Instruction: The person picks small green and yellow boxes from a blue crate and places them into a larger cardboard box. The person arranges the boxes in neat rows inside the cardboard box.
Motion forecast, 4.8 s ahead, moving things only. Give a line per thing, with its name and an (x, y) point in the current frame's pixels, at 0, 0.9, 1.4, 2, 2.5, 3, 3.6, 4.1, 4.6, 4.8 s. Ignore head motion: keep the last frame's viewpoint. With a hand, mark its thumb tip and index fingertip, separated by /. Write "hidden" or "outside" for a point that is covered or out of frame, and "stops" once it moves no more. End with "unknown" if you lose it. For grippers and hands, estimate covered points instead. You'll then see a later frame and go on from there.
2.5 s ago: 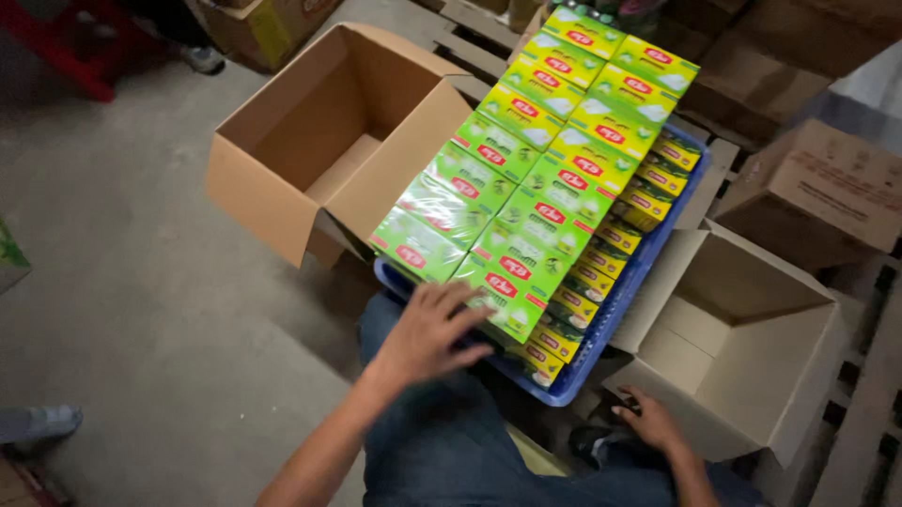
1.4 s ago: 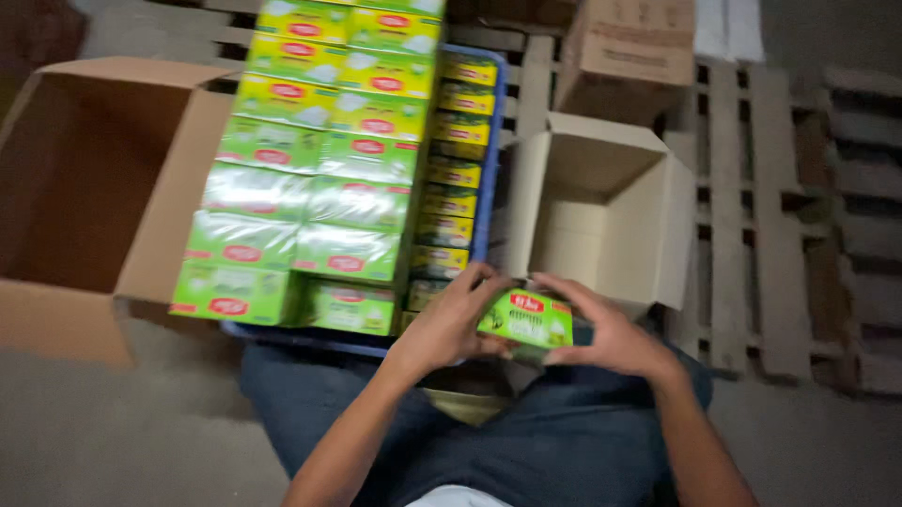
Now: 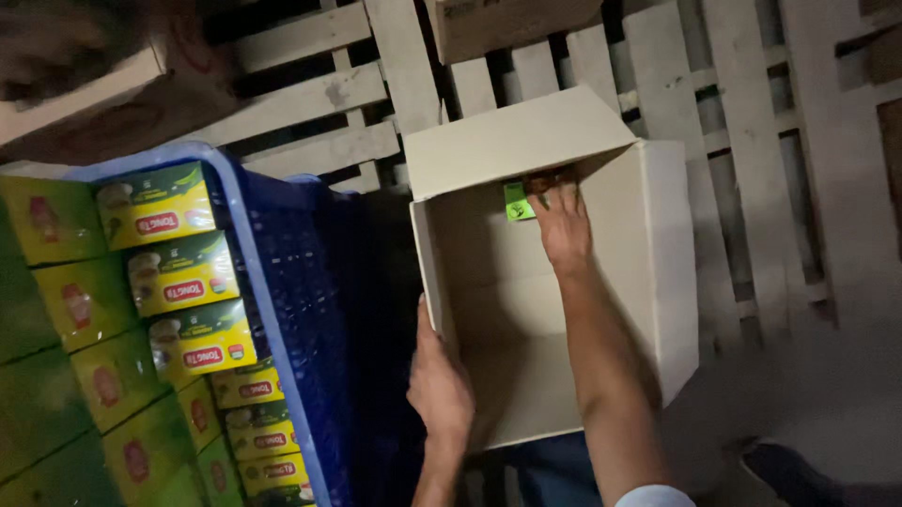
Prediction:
left hand: (444, 361)/(420, 300) (454, 340)/(430, 298) (454, 358)/(430, 301) (426, 372)/(405, 314) (455, 423)/(410, 375) outside outside outside outside outside
right hand: (550, 212)/(533, 190) (529, 251)/(541, 215) (520, 216)/(538, 206) (528, 255)/(533, 243) (513, 281)/(520, 261) (436, 376)/(441, 345) (423, 406)/(418, 379) (403, 422)/(399, 379) (454, 439)/(461, 413) (476, 462)/(481, 433)

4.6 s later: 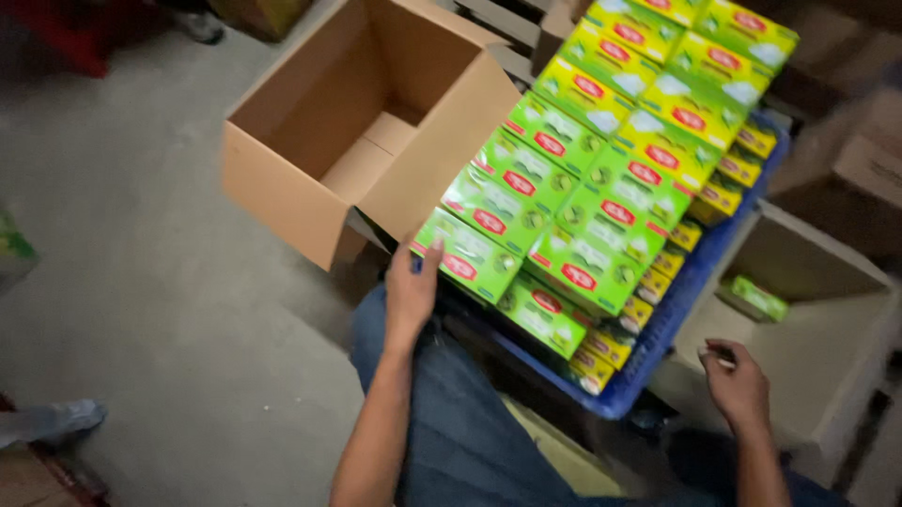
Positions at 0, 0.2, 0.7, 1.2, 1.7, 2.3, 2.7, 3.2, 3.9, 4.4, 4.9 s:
small green tea box: (465, 255) (464, 252) (441, 272) (660, 452) (761, 370) (745, 331) (743, 319) (737, 319) (736, 320) (743, 321) (743, 321)
left hand: (437, 244)/(430, 228) (435, 242)/(427, 222) (410, 265)/(394, 237) (637, 421)/(650, 381) (766, 363)/(748, 330) (657, 365)/(676, 311) (664, 354)/(670, 314) (651, 367)/(674, 314) (653, 358)/(675, 315) (786, 413)/(807, 380) (536, 284)/(539, 241)
right hand: (704, 351)/(705, 347) (726, 367)/(727, 360) (722, 370)/(725, 356) (760, 432)/(741, 412) (737, 398)/(766, 358) (739, 346)/(742, 314) (732, 333)/(738, 303) (722, 329)/(734, 303) (726, 339)/(734, 305) (678, 359)/(684, 357) (678, 351)/(689, 356)

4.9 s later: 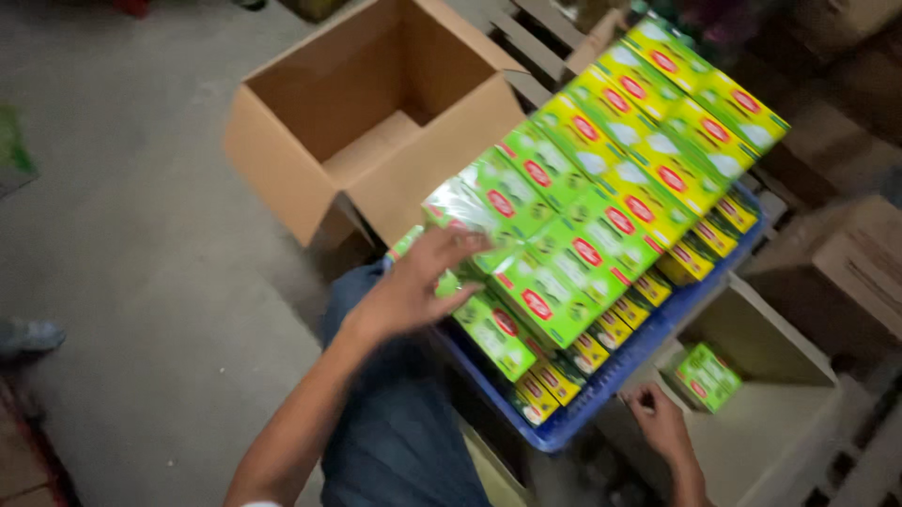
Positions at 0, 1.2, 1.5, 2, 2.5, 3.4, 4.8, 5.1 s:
small green tea box: (468, 223) (460, 234) (437, 230) (698, 447) (687, 459) (672, 407) (679, 403) (681, 399)
left hand: (478, 288)/(488, 246) (435, 247)/(440, 190) (417, 259)/(408, 190) (640, 428)/(699, 369) (649, 467)/(696, 418) (618, 421)/(629, 400) (609, 424)/(622, 401) (628, 435)/(641, 404)
right hand: (625, 395)/(634, 402) (636, 422)/(636, 415) (643, 415)/(640, 408) (727, 451)/(724, 431) (659, 488)/(698, 445) (668, 420)/(668, 387) (665, 421)/(677, 381) (671, 428)/(668, 404)

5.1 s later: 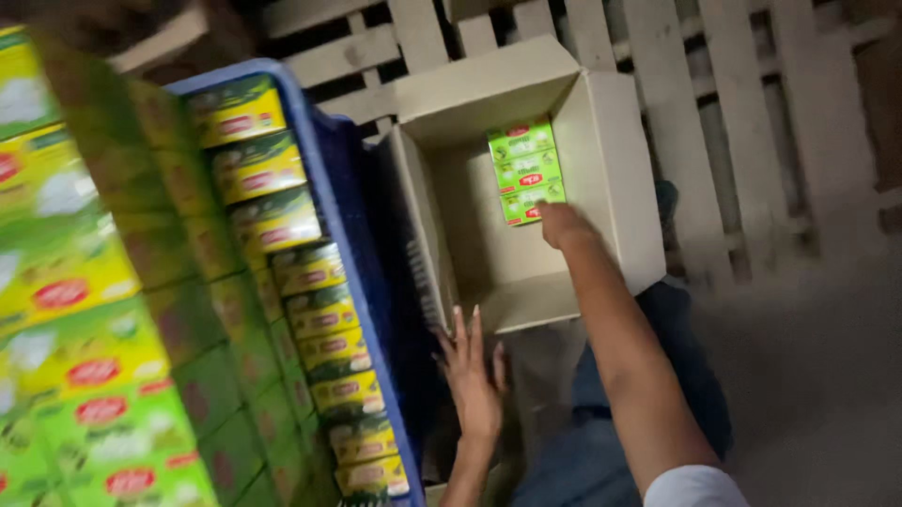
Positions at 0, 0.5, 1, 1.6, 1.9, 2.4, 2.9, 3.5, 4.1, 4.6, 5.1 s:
small green tea box: outside outside outside outside outside outside (488, 401) (529, 242) (539, 235) stops
left hand: (498, 346)/(477, 310) outside outside outside outside outside (476, 426)/(454, 367) (492, 333)/(464, 285) (504, 358)/(483, 303) (508, 349)/(490, 303) (512, 359)/(499, 321)
right hand: (554, 225)/(537, 203) (469, 275)/(458, 248) (471, 333)/(459, 306) (496, 331)/(488, 303) (495, 348)/(494, 320) (484, 421)/(455, 381) (522, 407)/(488, 344) (554, 259)/(513, 221) (555, 233)/(509, 223) (571, 247)/(513, 220) (540, 212)/(554, 222)

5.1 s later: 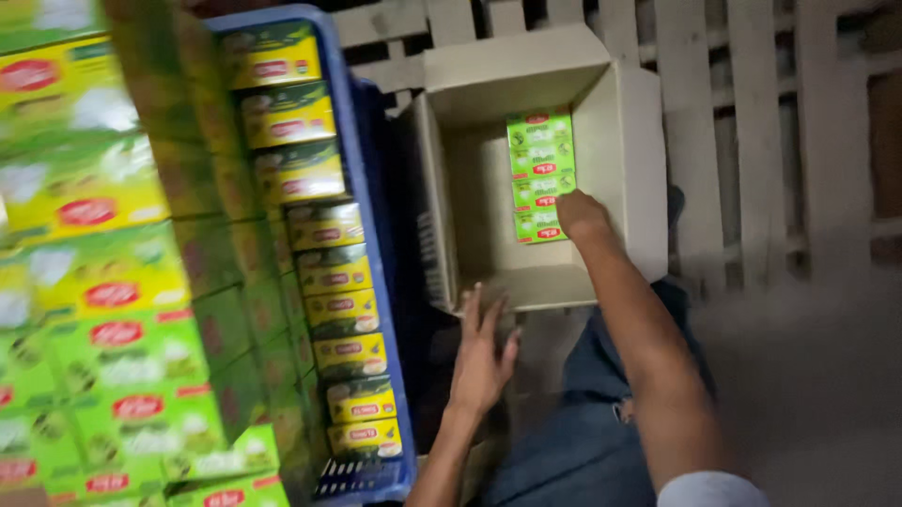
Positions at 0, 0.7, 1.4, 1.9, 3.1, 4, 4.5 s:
small green tea box: outside outside outside outside (535, 241) (556, 244) (554, 248)
left hand: (516, 334)/(506, 295) outside outside outside (514, 249)/(482, 212) (503, 286)/(480, 253) (507, 288)/(483, 253)
right hand: (552, 197)/(564, 209) (463, 318)/(434, 310) (416, 369)/(406, 347) (438, 340)/(416, 321) (549, 268)/(531, 207) (570, 264)/(531, 233) (553, 245)/(511, 257)

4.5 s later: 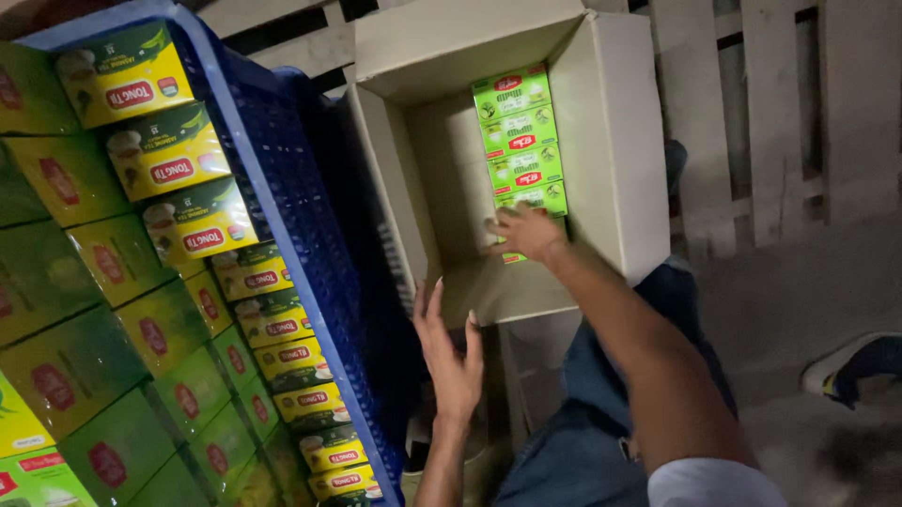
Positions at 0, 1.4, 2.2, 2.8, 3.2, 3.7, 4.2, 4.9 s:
small green tea box: (28, 482) (28, 482) (28, 482) (28, 482) (28, 482) (140, 438) (169, 436) (285, 457)
left hand: (472, 316)/(440, 281) (494, 396)/(489, 357) outside outside outside (208, 441)/(29, 453) (196, 446)/(61, 454) outside/(158, 496)
right hand: (532, 235)/(488, 252) (499, 217)/(484, 218) (391, 420)/(371, 395) (408, 429)/(389, 400) (403, 434)/(389, 401) (404, 431)/(387, 404) (357, 434)/(345, 401) (374, 432)/(357, 346)

